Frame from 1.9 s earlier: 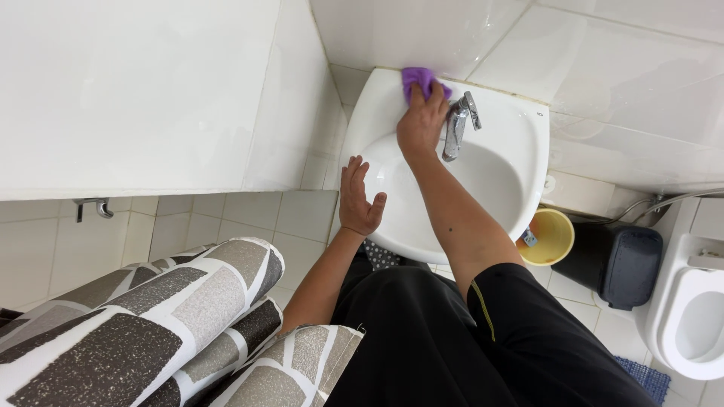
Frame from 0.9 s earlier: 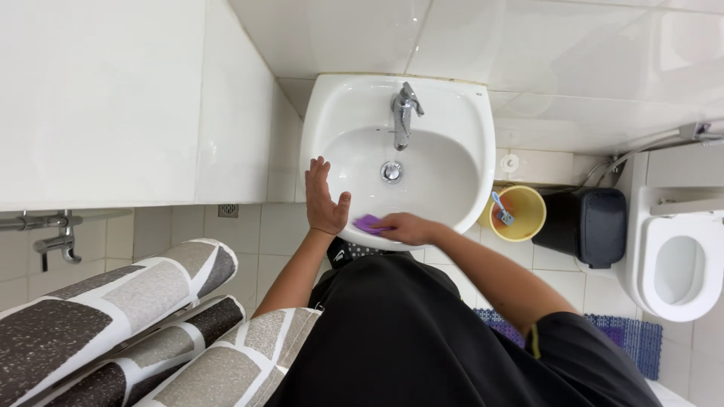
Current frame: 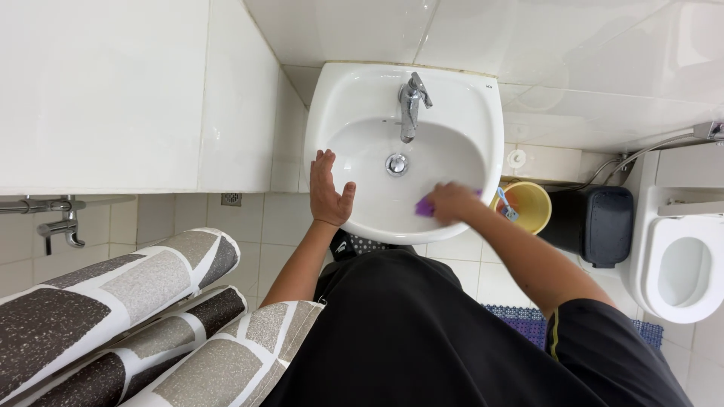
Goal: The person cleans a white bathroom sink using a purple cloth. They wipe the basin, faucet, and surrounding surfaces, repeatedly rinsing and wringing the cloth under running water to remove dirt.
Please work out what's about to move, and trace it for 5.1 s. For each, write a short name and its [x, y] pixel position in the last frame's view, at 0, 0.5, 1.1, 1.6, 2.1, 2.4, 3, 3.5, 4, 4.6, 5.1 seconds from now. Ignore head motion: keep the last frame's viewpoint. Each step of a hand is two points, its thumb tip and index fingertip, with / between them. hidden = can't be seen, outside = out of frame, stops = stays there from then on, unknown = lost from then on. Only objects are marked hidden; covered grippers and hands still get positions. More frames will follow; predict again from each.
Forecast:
purple cloth: [439, 203] [361, 207] [358, 187] [424, 187] [399, 214] [399, 210] [445, 199] [372, 205] [426, 162] [351, 177] [466, 144]
right hand: [437, 215]/[420, 206] [358, 213]/[354, 205] [361, 202]/[358, 189] [417, 197]/[412, 184] [409, 223]/[397, 213] [389, 220]/[380, 211] [441, 214]/[429, 208] [380, 222]/[360, 203] [410, 181]/[409, 156] [340, 192]/[343, 170] [454, 180]/[453, 173]

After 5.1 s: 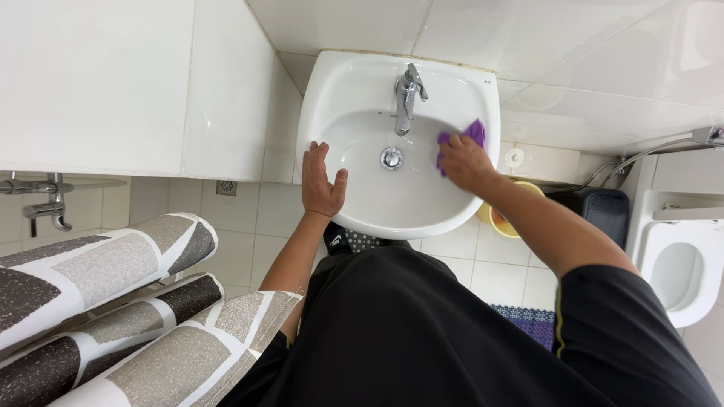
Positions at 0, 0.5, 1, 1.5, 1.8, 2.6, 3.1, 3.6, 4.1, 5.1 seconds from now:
purple cloth: [462, 142] [450, 133] [339, 187] [411, 133] [340, 127] [448, 190] [349, 177] [384, 159] [416, 137] [429, 119]
left hand: [346, 169]/[326, 145] [345, 170]/[325, 146] [344, 170]/[323, 145] [343, 170]/[323, 144] [345, 170]/[324, 143] [344, 168]/[328, 145] [358, 168]/[342, 145] [385, 143]/[380, 133] [447, 142]/[425, 137] [448, 120]/[431, 130]
right hand: [448, 178]/[446, 172] [441, 158]/[441, 153] [330, 185]/[336, 182] [425, 124]/[426, 130] [334, 123]/[354, 119] [430, 206]/[428, 189] [349, 168]/[340, 165] [365, 185]/[409, 137] [399, 145]/[401, 137] [399, 142]/[410, 123]

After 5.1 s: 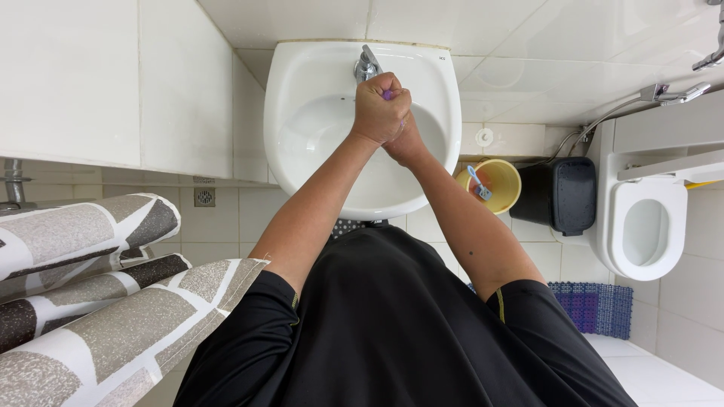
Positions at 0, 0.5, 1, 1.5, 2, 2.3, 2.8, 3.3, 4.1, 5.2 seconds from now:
purple cloth: [388, 97] [385, 119] [413, 116] [398, 148] [456, 123] [501, 105] [396, 74] [439, 116] [437, 103] [400, 72]
left hand: [405, 95]/[389, 106] [379, 112]/[388, 75] [355, 119]/[356, 88] [400, 156]/[384, 113] [464, 111]/[465, 96] [450, 141]/[450, 112] [342, 172]/[327, 160] stops
right hand: [363, 124]/[372, 105] [391, 118]/[391, 99] [428, 99]/[433, 95] [401, 132]/[403, 125] [450, 149]/[459, 111] [527, 103]/[502, 90] [377, 115]/[381, 69] [435, 142]/[439, 107] [432, 129]/[448, 90] [374, 104]/[384, 66]

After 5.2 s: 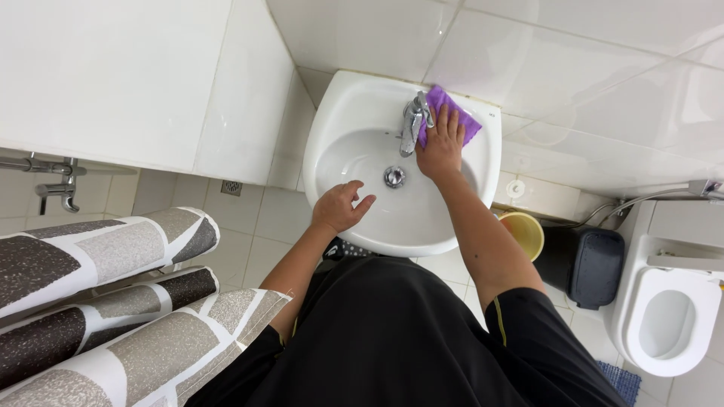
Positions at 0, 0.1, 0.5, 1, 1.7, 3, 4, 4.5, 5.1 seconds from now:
purple cloth: [449, 116] [448, 120] [460, 120] [465, 127] [415, 98] [408, 161] [388, 148] [387, 157] [344, 185]
left hand: [373, 198]/[361, 186] [373, 198]/[360, 186] [374, 199]/[361, 188] [372, 198]/[359, 188] [372, 196]/[361, 186] [371, 192]/[361, 182] [372, 194]/[362, 185] [374, 197]/[365, 186] [351, 193]/[335, 166]
right hand: [416, 141]/[435, 107] [420, 147]/[435, 111] [428, 136]/[447, 107] [461, 124]/[455, 123] [417, 120]/[423, 84] [403, 156]/[395, 166] [413, 139]/[401, 128] [396, 146]/[392, 144] [339, 190]/[338, 182]

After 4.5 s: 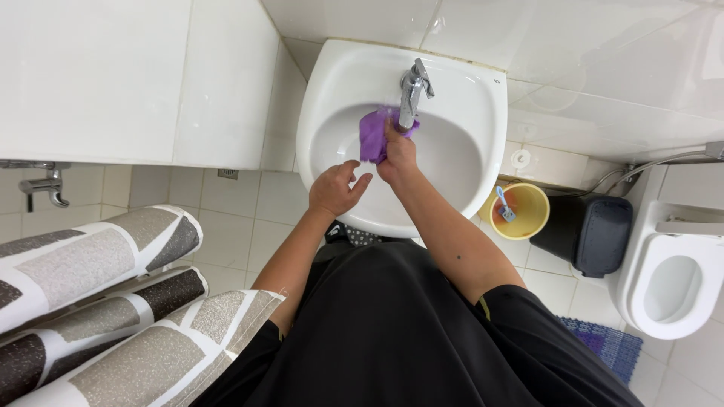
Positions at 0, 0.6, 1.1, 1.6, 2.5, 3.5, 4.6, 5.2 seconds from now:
purple cloth: [381, 133] [338, 165] [380, 200] [342, 126] [368, 59] [324, 144] [427, 200] [475, 142]
left hand: [369, 176]/[358, 166] [344, 173]/[325, 146] [353, 178]/[335, 146] [353, 181]/[332, 148] [352, 178]/[332, 146] [353, 180]/[333, 145] [358, 180]/[342, 151] [361, 178]/[343, 152]
right hand: [389, 121]/[386, 119] [332, 170]/[331, 163] [369, 209]/[377, 206] [322, 138]/[326, 131] [337, 83]/[348, 48] [323, 152]/[321, 143] [411, 218]/[416, 198] [467, 159]/[463, 128]

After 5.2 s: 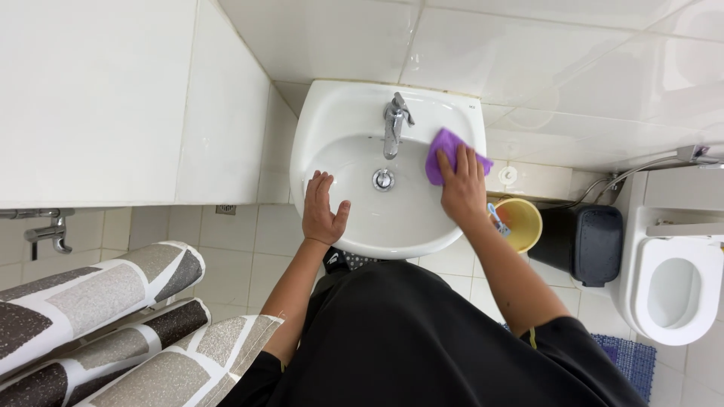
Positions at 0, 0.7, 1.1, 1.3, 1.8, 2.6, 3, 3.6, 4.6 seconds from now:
purple cloth: [454, 158] [461, 155] [444, 151] [445, 188] [349, 203] [385, 236] [461, 172] [481, 135] [480, 159]
right hand: [449, 175]/[442, 147] [455, 175]/[463, 143] [437, 171]/[426, 147] [437, 204]/[435, 181] [327, 217]/[319, 204] [377, 241]/[383, 235] [447, 184]/[450, 175] [472, 147]/[484, 136] [474, 172]/[478, 155]

